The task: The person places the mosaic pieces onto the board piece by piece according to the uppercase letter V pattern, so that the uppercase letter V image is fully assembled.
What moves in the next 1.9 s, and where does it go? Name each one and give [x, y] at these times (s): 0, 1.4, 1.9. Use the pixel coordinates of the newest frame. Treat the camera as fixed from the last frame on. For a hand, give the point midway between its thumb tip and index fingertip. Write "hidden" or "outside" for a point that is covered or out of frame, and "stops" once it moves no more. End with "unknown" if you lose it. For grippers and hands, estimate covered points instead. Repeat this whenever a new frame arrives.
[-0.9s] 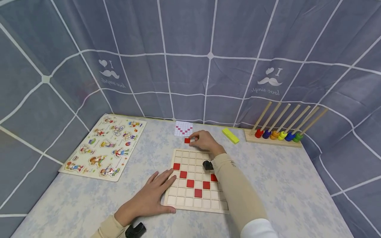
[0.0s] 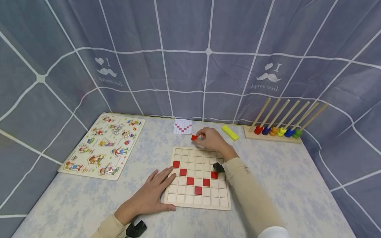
red square mosaic tile: [194, 138] [222, 168] [221, 168]
right hand: [194, 140] [222, 170] [222, 171]

